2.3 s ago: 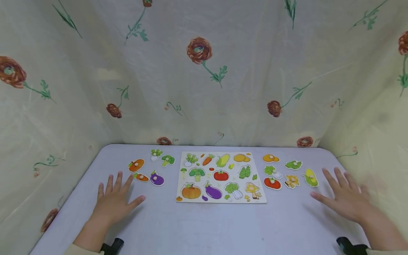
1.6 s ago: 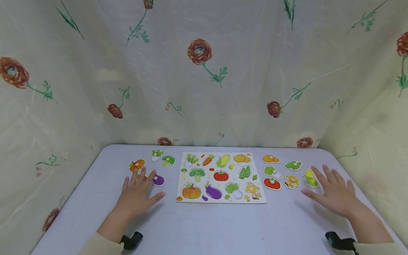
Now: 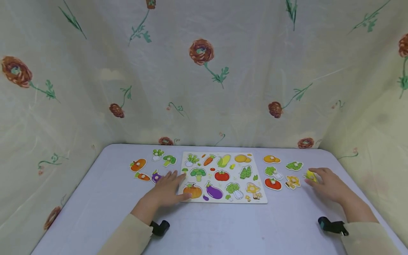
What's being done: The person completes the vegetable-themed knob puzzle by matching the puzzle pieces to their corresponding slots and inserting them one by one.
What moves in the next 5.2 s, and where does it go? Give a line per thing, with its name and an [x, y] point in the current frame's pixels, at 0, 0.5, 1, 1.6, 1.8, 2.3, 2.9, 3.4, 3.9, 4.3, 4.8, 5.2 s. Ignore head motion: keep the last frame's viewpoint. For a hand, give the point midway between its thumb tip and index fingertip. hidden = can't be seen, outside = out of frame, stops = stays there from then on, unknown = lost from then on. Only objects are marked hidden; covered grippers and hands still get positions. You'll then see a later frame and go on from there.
yellow corn puzzle piece: [310, 176] [310, 177] [311, 178] [311, 179] [311, 179] [314, 176] [297, 164] [270, 156] [247, 154] [235, 156] [225, 160] [223, 162]
right hand: [307, 172] [309, 172] [311, 173] [310, 174] [311, 174] [312, 171] [297, 160] [273, 153] [252, 151] [240, 153] [232, 156] [230, 158]

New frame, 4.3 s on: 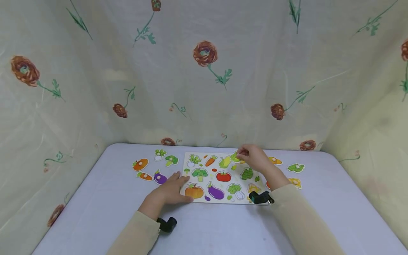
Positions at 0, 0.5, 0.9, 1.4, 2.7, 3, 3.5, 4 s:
yellow corn puzzle piece: [237, 157] [227, 161] stops
right hand: [242, 154] [234, 157] [232, 159] [230, 159] [232, 158] [234, 158] [246, 161] [264, 165]

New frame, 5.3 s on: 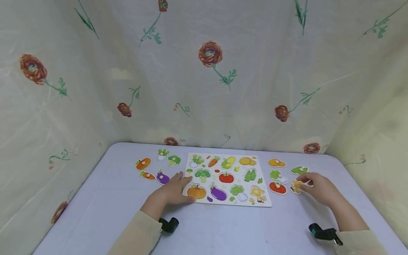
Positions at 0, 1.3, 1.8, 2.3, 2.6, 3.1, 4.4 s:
yellow mushroom puzzle piece: [297, 186] [297, 187] [297, 187] [283, 189] [276, 191] [264, 194] [258, 194]
right hand: [298, 180] [298, 182] [297, 181] [283, 182] [276, 184] [266, 186] [259, 190]

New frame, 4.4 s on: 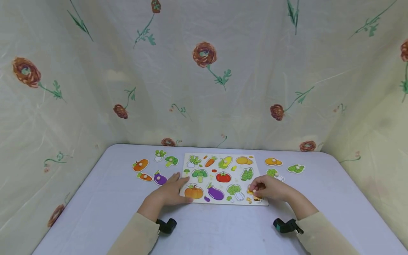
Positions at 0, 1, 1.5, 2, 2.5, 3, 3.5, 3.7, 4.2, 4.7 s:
right hand: [256, 188] [267, 177] [275, 171] [277, 170] [277, 172] [277, 172] [277, 172] [278, 172] [277, 172] [273, 173]

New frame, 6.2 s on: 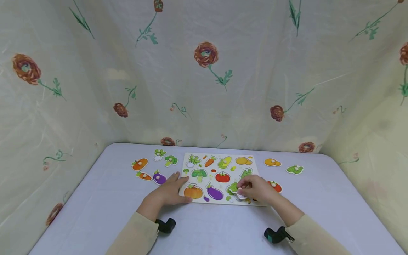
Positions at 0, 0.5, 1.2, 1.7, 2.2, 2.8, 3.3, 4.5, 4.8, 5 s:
right hand: [243, 185] [240, 188] [240, 189] [246, 183] [263, 177] [272, 178] [274, 180] [274, 181] [275, 179] [274, 177]

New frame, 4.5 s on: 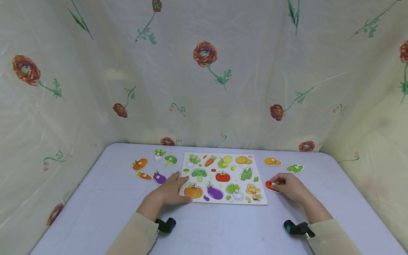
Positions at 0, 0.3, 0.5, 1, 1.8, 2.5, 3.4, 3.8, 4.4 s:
red tomato puzzle piece: [272, 186] [273, 184] [272, 180] [258, 172] [229, 172] [221, 176] stops
right hand: [274, 181] [275, 179] [274, 176] [260, 168] [234, 167] [226, 172] [227, 173] [229, 170] [249, 161]

